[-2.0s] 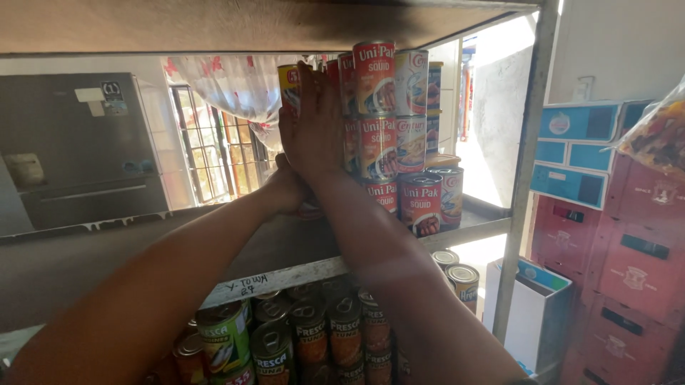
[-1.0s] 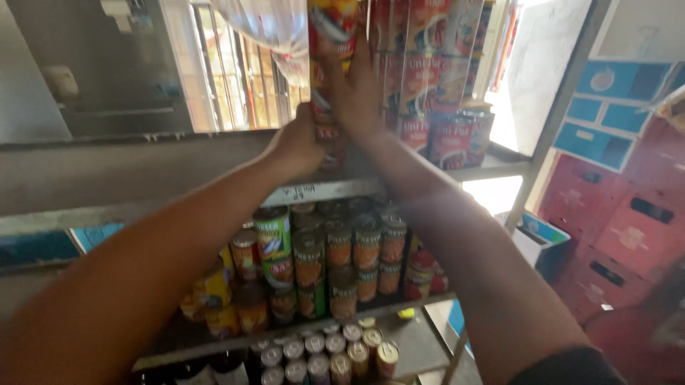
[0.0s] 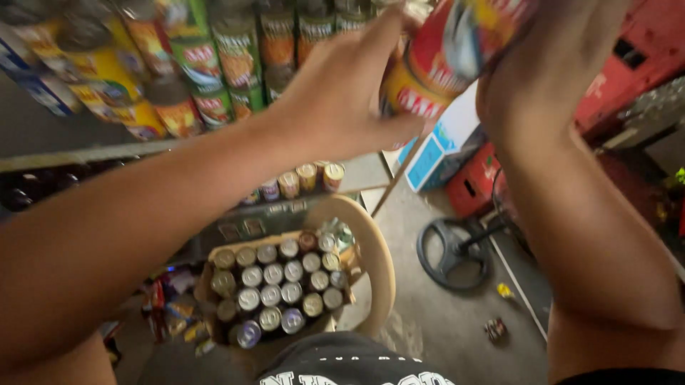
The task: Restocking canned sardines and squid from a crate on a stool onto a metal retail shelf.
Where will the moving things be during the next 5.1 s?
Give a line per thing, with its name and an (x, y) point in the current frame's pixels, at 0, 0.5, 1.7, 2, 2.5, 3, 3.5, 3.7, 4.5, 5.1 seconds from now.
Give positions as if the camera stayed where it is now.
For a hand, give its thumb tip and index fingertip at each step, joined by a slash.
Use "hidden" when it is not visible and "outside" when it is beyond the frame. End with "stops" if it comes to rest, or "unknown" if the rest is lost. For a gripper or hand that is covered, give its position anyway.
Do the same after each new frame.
red and yellow 555 sardine can: (438, 30) (452, 161) (393, 143) (385, 135) (394, 134) (366, 147) (362, 142) (360, 141) (345, 149) (345, 149)
red and yellow 555 sardine can: (441, 62) (416, 178) (379, 148) (372, 140) (375, 133) (375, 133) (384, 124) (376, 121) stops
red and yellow 555 sardine can: (372, 96) (374, 197) (344, 154) (346, 149) (343, 142) (341, 135) (341, 134) (342, 135) (326, 146) (326, 146)
left hand: (426, 123)/(417, 33) (377, 215)/(376, 180) (347, 168)/(340, 138) (337, 152)/(339, 133) (335, 149)/(339, 133) (362, 164)/(359, 136) (345, 147)/(351, 139) (345, 146)/(351, 138) (342, 177)/(347, 164) (369, 153)/(377, 144)

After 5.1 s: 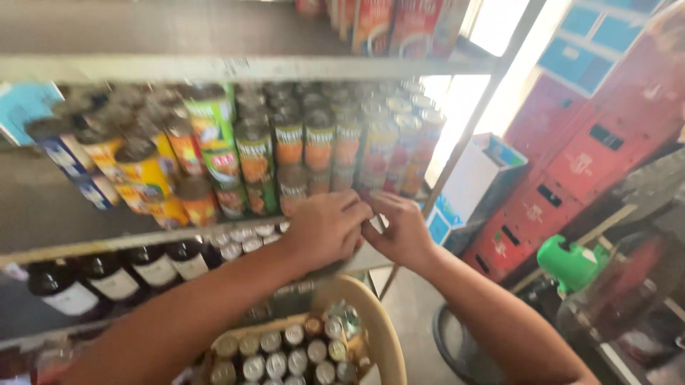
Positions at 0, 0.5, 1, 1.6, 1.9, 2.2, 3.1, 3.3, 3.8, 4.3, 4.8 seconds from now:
red and yellow 555 sardine can: hidden outside outside outside outside outside outside outside outside (362, 124) (396, 214)
red and yellow 555 sardine can: hidden hidden hidden hidden hidden hidden outside outside outside (315, 103) (357, 240)
red and yellow 555 sardine can: hidden hidden outside hidden hidden hidden (275, 18) (257, 24) (220, 35) (280, 172) (319, 261)
left hand: (358, 223)/(364, 215) outside outside (301, 11)/outside (303, 5)/outside (291, 30)/outside outside (268, 9)/outside (237, 5)/outside (307, 154)/(286, 63) (320, 289)/(315, 237)
right hand: (365, 224)/(364, 211) outside outside outside outside outside outside outside outside unknown

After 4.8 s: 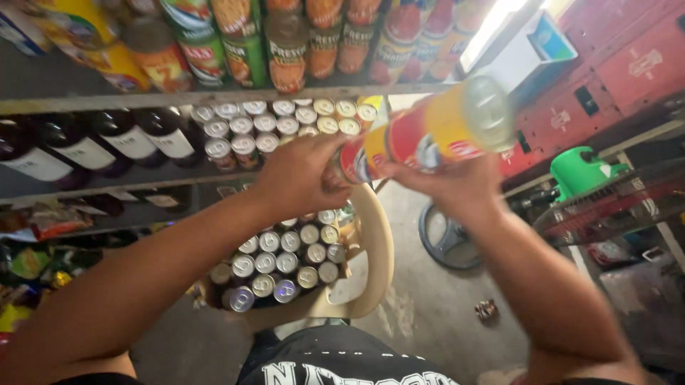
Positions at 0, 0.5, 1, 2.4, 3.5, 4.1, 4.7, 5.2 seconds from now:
red and yellow 555 sardine can: (469, 120) (409, 151) (385, 128) (375, 125) hidden (368, 150) stops
red and yellow 555 sardine can: (401, 145) (380, 152) (369, 132) (355, 129) hidden (347, 155) stops
red and yellow 555 sardine can: (351, 164) (339, 146) (348, 132) (335, 130) hidden (334, 174) stops
red Uni-Pak squid can: outside outside outside outside outside outside outside (363, 64)
left hand: (349, 194)/(350, 135) (346, 161)/(332, 132) (351, 146)/(342, 119) (335, 143)/(355, 125) (401, 154)/(427, 124) outside outside unknown
right hand: (390, 173)/(411, 127) (377, 155)/(392, 144) (361, 132)/(378, 131) (365, 144)/(388, 125) (411, 130)/(417, 108) outside outside (451, 15)/outside

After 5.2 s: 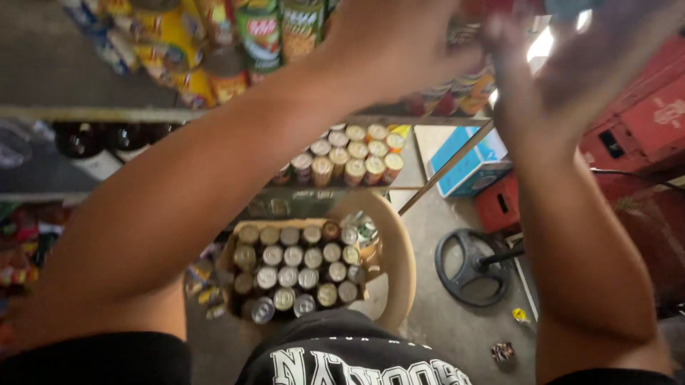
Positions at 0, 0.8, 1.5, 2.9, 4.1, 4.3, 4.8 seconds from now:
red Uni-Pak squid can: (408, 86) (288, 231) (295, 243) (245, 279) hidden hidden hidden
right hand: (500, 49)/outside (288, 248)/(291, 209) (301, 253)/(305, 235) (275, 274)/(276, 256) (457, 87)/(429, 67) outside outside

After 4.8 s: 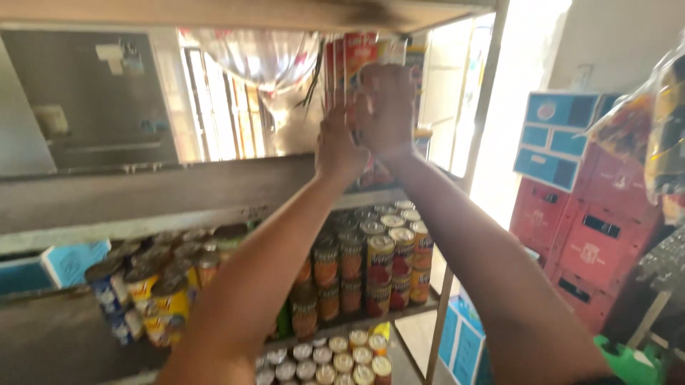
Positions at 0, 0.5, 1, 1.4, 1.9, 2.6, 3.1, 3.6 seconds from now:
stacked pair of red Uni-Pak squid cans: (361, 64) (355, 78) (346, 78) (366, 76) (383, 73) (352, 309) outside outside
red Uni-Pak squid can: hidden hidden (355, 170) (361, 160) (358, 170) outside outside outside
left hand: (366, 150)/(352, 103) (378, 151)/(336, 116) (378, 149)/(334, 117) (380, 151)/(342, 109) (375, 162)/(346, 108) outside/(305, 343) outside outside
right hand: (365, 95)/(366, 73) (341, 81)/(368, 31) (335, 83)/(365, 31) (348, 69)/(394, 21) (368, 60)/(430, 20) (355, 313)/(369, 268) outside/(342, 379) outside

